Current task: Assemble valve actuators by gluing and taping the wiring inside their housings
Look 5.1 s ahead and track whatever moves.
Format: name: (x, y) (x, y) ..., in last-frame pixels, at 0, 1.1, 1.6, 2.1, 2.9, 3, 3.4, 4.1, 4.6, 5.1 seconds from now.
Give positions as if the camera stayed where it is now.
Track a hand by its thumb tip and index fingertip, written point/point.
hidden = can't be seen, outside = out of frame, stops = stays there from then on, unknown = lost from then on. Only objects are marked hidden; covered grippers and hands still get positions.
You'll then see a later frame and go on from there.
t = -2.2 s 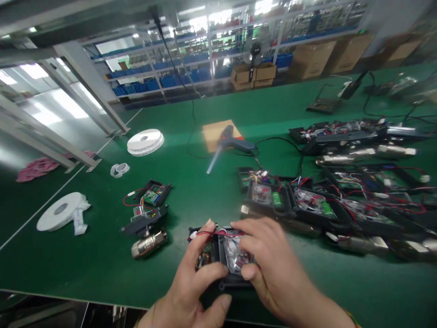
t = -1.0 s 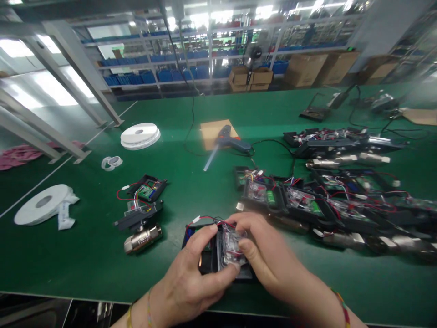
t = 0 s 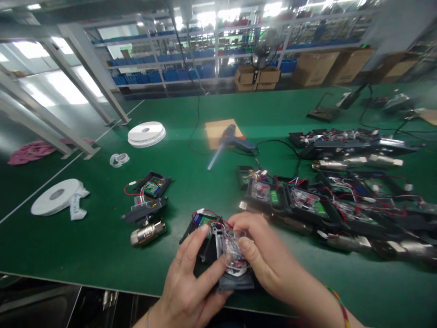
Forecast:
black valve actuator with open wired housing: (231, 255) (229, 251) (225, 248) (230, 258) (231, 259) (231, 261) (232, 271) (240, 271) (238, 270) (231, 276)
left hand: (220, 280)/(229, 256) (211, 267)/(223, 243) (214, 271)/(216, 265) (215, 278)/(216, 271) (221, 277)/(217, 253) (221, 278)/(217, 251) (223, 288)/(228, 257) (234, 273)/(228, 250) (237, 270)/(227, 248) (219, 286)/(208, 252)
right hand: (240, 237)/(234, 238) (230, 236)/(225, 230) (228, 237)/(224, 232) (231, 266)/(226, 251) (242, 268)/(234, 269) (242, 270)/(234, 272) (244, 288)/(232, 288) (246, 289)/(246, 251) (248, 282)/(246, 253) (239, 267)/(244, 270)

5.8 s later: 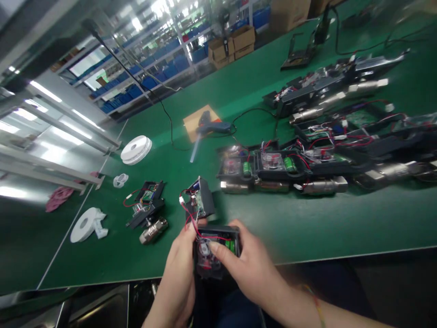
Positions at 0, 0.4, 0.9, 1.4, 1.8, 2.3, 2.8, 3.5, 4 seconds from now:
black valve actuator with open wired housing: (214, 250) (218, 237) (224, 226) (225, 230) (218, 232) stops
left hand: (200, 219)/(210, 221) (202, 211)/(208, 225) (208, 198)/(209, 218) (207, 196)/(212, 213) (213, 229)/(216, 221) (212, 234)/(217, 224) (208, 235)/(215, 220) (211, 241)/(213, 232) (209, 239)/(214, 225)
right hand: (215, 241)/(222, 242) (214, 236)/(223, 240) (215, 224)/(218, 222) (216, 223)/(217, 217) (215, 223)/(217, 217) (221, 211)/(223, 223) (221, 211)/(220, 221) (217, 219)/(218, 218) (215, 214)/(218, 211)

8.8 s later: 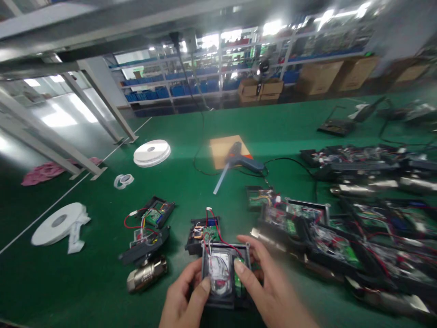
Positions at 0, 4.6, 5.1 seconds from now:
black valve actuator with open wired housing: (395, 272) (426, 277) outside
right hand: (239, 261)/(236, 244) (427, 295)/(426, 297) outside

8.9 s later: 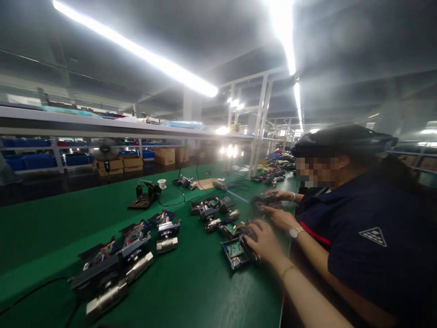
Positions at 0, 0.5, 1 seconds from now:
black valve actuator with open wired housing: (247, 248) (253, 237) (251, 236)
right hand: (247, 236)/(248, 227) (255, 223)/(255, 215) (257, 243)/(257, 235)

